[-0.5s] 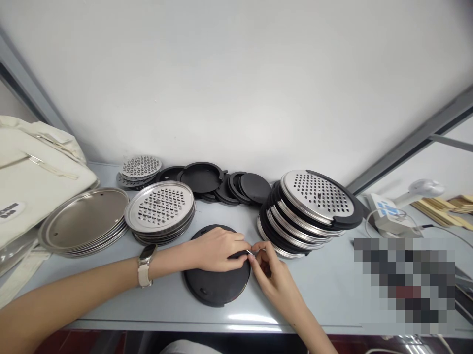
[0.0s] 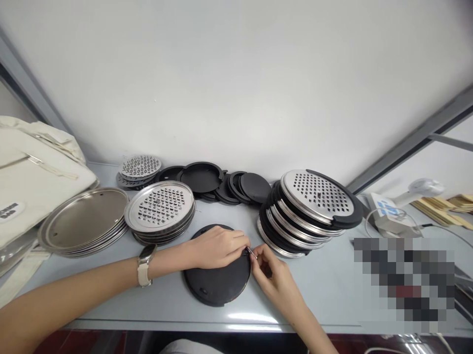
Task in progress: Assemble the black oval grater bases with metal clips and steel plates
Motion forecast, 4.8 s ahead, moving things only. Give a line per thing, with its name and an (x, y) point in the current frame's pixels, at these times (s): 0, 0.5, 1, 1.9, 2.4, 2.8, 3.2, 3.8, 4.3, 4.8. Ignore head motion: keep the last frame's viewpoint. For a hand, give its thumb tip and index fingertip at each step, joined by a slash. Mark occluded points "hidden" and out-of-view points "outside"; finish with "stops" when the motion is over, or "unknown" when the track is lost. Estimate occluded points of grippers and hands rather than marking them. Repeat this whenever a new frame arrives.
left hand: (243, 249)/(247, 250) (241, 242)/(242, 244) (241, 246)/(246, 248) (243, 244)/(245, 245) (243, 245)/(246, 246) (242, 247)/(245, 248) (240, 259)/(249, 248) (243, 258)/(254, 252) stops
right hand: (252, 258)/(254, 263) (253, 259)/(257, 263) (252, 259)/(252, 260) (253, 259)/(258, 272) (253, 258)/(259, 271) (253, 259)/(258, 272) stops

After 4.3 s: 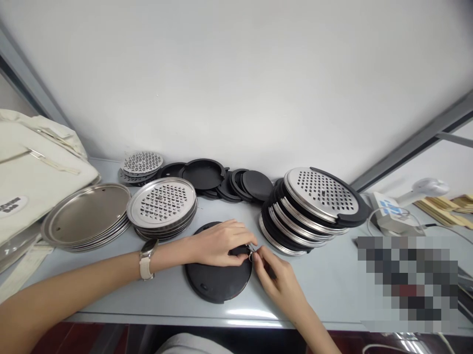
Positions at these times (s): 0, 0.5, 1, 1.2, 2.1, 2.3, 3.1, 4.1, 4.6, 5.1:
right hand: (255, 259)/(263, 271) (254, 260)/(262, 272) (253, 261)/(261, 272) (252, 260)/(259, 270) (252, 261)/(256, 265) (254, 259)/(257, 267) (255, 260)/(261, 271) stops

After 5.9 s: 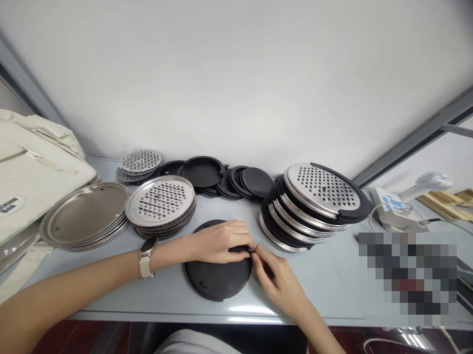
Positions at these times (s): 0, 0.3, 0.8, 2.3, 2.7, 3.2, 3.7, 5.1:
small metal ring clip: (251, 251) (252, 250) (251, 251) (252, 247) (257, 260) (256, 254) (254, 252) (251, 252)
left hand: (250, 256)/(252, 253) (249, 257)/(253, 253) (249, 256)/(257, 252) (249, 246)/(254, 247) (249, 255)/(256, 258) (245, 246)/(256, 250) (246, 248)/(257, 252) (245, 256)/(254, 241)
right hand: (253, 258)/(260, 270) (253, 260)/(258, 272) (250, 260)/(254, 257) (256, 254)/(255, 254) (251, 262)/(248, 251) (256, 260)/(255, 264) (254, 260)/(261, 269) (254, 257)/(264, 272)

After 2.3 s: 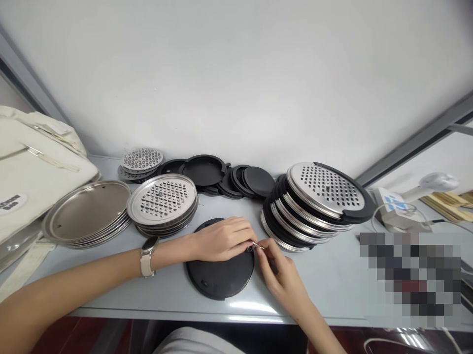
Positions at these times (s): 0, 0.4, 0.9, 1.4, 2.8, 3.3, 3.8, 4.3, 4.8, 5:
small metal ring clip: (254, 246) (260, 259) (258, 253) (256, 251) (253, 251) stops
left hand: (251, 245)/(256, 246) (252, 253)/(259, 257) (248, 245)/(259, 249) (248, 247)/(260, 251) (247, 255)/(256, 240) (248, 252)/(255, 242) (249, 250)/(252, 249) stops
right hand: (258, 253)/(257, 253) (253, 261)/(251, 250) (258, 259)/(257, 263) (256, 259)/(263, 268) (256, 256)/(266, 271) (255, 258)/(264, 272) stops

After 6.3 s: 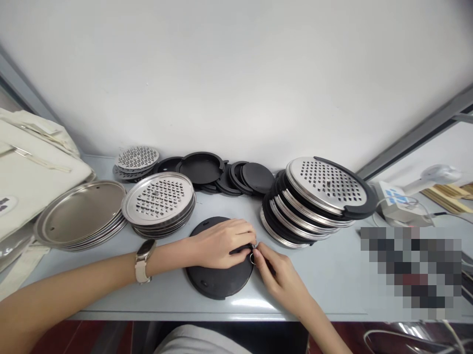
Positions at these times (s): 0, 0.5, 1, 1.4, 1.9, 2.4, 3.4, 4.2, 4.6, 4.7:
left hand: (249, 250)/(255, 250) (249, 250)/(255, 250) (248, 251)/(266, 235) (249, 250)/(265, 236) (247, 250)/(264, 234) (248, 251)/(260, 240) (250, 250)/(258, 244) (250, 252)/(259, 246) stops

